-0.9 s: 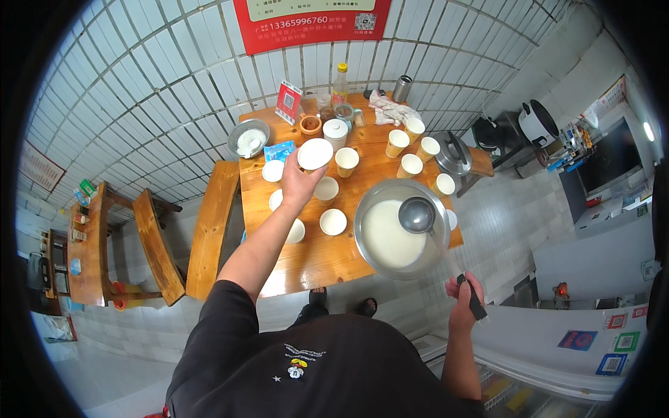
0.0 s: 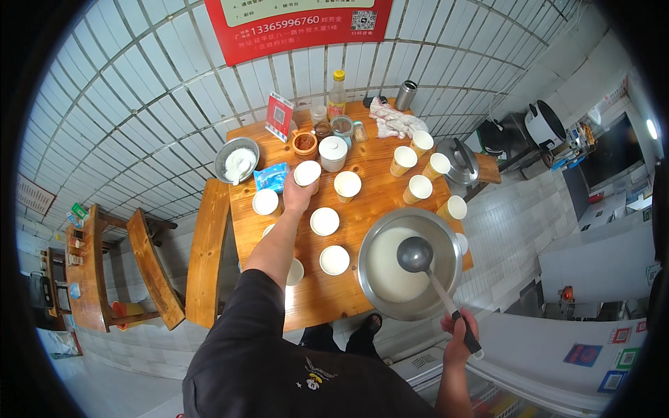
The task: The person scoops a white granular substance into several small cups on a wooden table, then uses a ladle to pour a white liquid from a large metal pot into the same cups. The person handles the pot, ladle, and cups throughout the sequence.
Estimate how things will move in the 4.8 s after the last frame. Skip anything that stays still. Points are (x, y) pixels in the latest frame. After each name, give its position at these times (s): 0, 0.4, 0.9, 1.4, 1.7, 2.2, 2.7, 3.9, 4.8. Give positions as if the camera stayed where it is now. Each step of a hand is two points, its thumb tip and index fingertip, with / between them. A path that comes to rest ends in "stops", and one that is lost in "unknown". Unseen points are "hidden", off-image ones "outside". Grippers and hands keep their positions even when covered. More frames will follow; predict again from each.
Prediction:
metal ladle with black handle: (437, 284) (437, 284) (440, 288) (440, 295) (439, 285) (434, 281) (425, 281) (467, 287) (437, 290)
yellow paper cup: (347, 186) (347, 186) (347, 186) (356, 180) (339, 261) (342, 369) (329, 356) (405, 263) (388, 260)
left hand: (317, 181)/(301, 169) (319, 186)/(303, 170) (335, 192)/(317, 158) (361, 191)/(358, 165) (342, 278)/(356, 240) (340, 398)/(337, 326) (336, 387)/(331, 324) (408, 277)/(395, 247) (391, 276)/(376, 248)
right hand: (461, 320)/(461, 310) (462, 319)/(462, 310) (463, 322)/(463, 311) (461, 327)/(461, 317) (461, 311)/(460, 301) (448, 300)/(448, 289) (439, 293)/(439, 284) (497, 306)/(493, 293) (437, 308)/(440, 299)

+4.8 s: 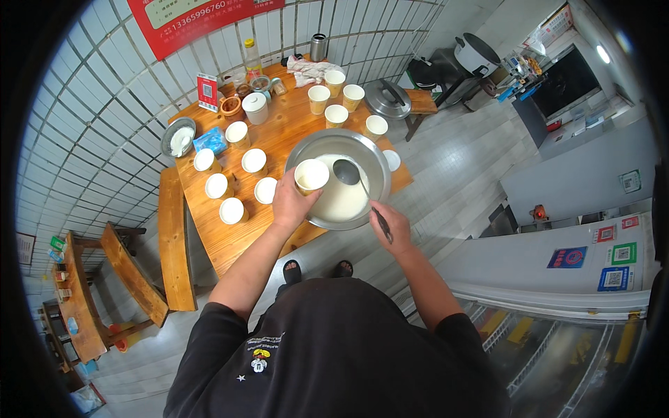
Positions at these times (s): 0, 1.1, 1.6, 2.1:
metal ladle with black handle: (367, 195) (398, 176) (391, 178) (382, 178)
yellow paper cup: (311, 177) (326, 177) stops
left hand: (320, 193)/(300, 170) (331, 192)/(314, 168) (339, 188)/(322, 165) (333, 189)/(314, 168)
right hand: (373, 214)/(373, 203) (435, 184)/(428, 178) (420, 196)/(417, 184) (396, 216)/(398, 203)

